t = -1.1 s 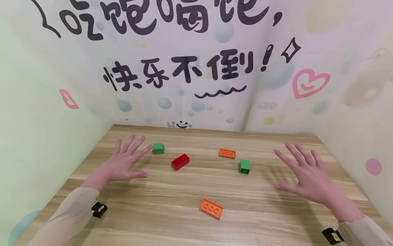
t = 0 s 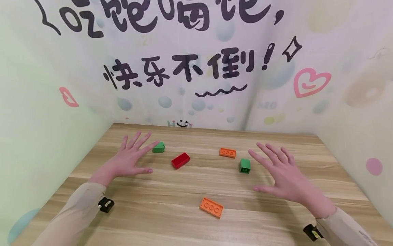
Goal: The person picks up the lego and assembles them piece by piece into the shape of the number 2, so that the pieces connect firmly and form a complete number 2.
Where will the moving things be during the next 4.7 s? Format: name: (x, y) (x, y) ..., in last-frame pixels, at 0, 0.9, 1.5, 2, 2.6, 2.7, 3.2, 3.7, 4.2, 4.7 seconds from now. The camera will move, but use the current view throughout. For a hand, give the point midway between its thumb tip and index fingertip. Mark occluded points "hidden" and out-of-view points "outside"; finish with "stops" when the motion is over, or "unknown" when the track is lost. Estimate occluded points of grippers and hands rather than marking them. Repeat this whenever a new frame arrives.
flat orange lego plate: (212, 208) (212, 208) (212, 208) (212, 208) (212, 208) (212, 208) (212, 205) (212, 203) (211, 201) (211, 199)
left hand: (155, 156) (156, 156) (155, 156) (155, 158) (156, 158) (157, 158) (157, 157) (158, 155) (159, 150) (158, 147)
right hand: (251, 172) (225, 187) (217, 195) (211, 202) (210, 209) (210, 210) (211, 208) (213, 205) (214, 202) (215, 199)

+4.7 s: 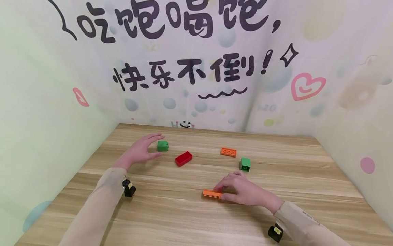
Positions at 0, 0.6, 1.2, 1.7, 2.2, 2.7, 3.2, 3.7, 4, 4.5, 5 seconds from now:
flat orange lego plate: (213, 194) (213, 191) (213, 190) (213, 187) stops
right hand: (216, 194) (217, 189) (217, 186) (215, 183) (215, 186) stops

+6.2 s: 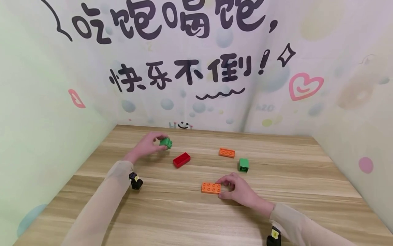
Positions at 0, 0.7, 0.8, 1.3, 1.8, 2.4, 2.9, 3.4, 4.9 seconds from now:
square green lego brick: (166, 143) (172, 146) (174, 147) (185, 154) (191, 161) (199, 171) (204, 178) (206, 181) (207, 183)
left hand: (168, 143) (172, 146) (173, 147) (184, 154) (190, 160) (198, 170) (203, 177) (206, 180) (206, 179)

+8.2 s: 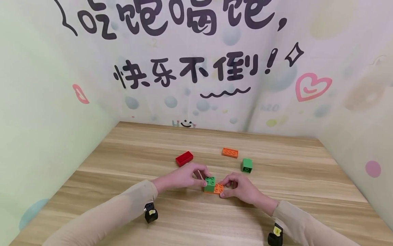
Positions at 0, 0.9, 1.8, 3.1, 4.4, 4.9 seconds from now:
left hand: (209, 182) (209, 181) (209, 181) (198, 161) (189, 154) (189, 155)

